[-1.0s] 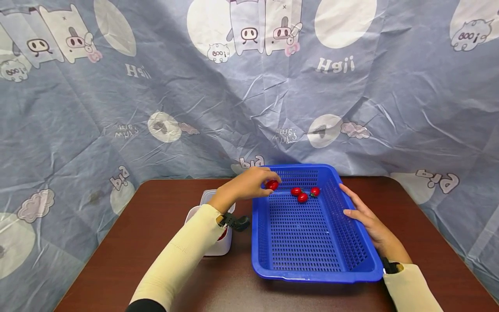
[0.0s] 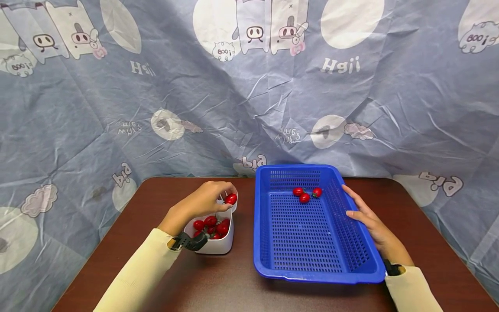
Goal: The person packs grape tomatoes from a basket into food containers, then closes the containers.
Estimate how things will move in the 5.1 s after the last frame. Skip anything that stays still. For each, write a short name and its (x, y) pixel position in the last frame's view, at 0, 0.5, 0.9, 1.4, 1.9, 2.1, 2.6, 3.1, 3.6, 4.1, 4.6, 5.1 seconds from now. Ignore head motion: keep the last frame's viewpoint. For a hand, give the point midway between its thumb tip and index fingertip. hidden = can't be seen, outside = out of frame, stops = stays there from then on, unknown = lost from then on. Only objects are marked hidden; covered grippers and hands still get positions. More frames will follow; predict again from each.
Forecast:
red grape tomato: (231, 199) (220, 210) (216, 218) (212, 225) (211, 228) (210, 228) (208, 229) (208, 229) (208, 229) hidden hidden hidden
left hand: (238, 201) (228, 213) (223, 221) (219, 228) (219, 229) (218, 228) (222, 220) (237, 200) (260, 182) (281, 169) (298, 170) (314, 184)

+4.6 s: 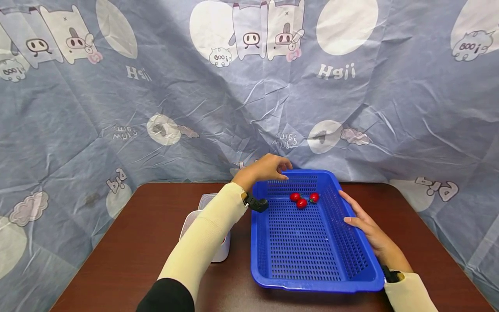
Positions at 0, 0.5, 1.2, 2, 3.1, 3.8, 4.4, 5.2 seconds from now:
red grape tomato: (301, 204) (301, 204) (301, 203) (304, 211) (302, 209) (305, 206) (295, 198) (243, 197)
left hand: (295, 175) (311, 189) (311, 200) (310, 212) (309, 212) (312, 209) (303, 202) (252, 200)

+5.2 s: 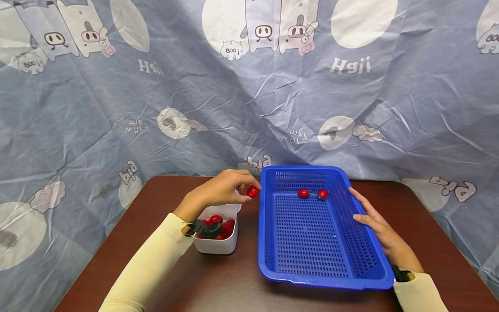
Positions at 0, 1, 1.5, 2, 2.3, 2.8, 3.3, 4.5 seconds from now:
red grape tomato: (253, 192) (218, 216) (218, 226) (215, 227) (212, 228) (212, 228) (212, 228) hidden
left hand: (261, 195) (226, 218) (226, 230) (226, 230) (227, 229) (232, 221) (242, 200) (304, 162)

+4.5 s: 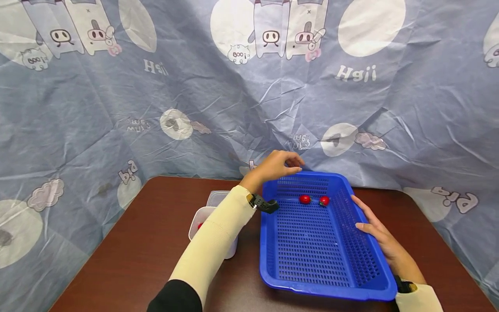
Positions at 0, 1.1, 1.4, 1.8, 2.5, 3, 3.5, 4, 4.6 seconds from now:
red grape tomato: (305, 199) (305, 199) (305, 199) (306, 199) (305, 207) (304, 209) (310, 202) (314, 192) (308, 185)
left hand: (308, 168) (316, 186) (316, 192) (316, 198) (312, 210) (311, 212) (318, 205) (323, 196) (316, 188)

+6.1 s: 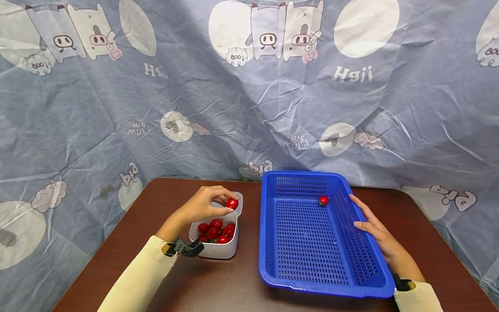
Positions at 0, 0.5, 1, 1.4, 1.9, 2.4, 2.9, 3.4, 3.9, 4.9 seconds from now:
red grape tomato: (232, 204) (226, 213) (226, 219) (227, 219) (231, 222) stops
left hand: (240, 206) (233, 215) (233, 220) (233, 220) (233, 221) (234, 221) (235, 216) (247, 203) (267, 181) (311, 160)

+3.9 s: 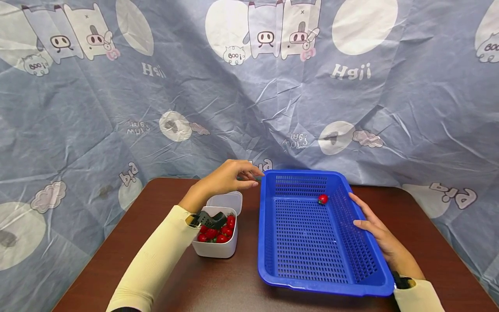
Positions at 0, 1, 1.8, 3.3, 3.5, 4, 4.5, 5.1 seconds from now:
left hand: (265, 180) (310, 159) (333, 167) (333, 202) (334, 204) (334, 208) stops

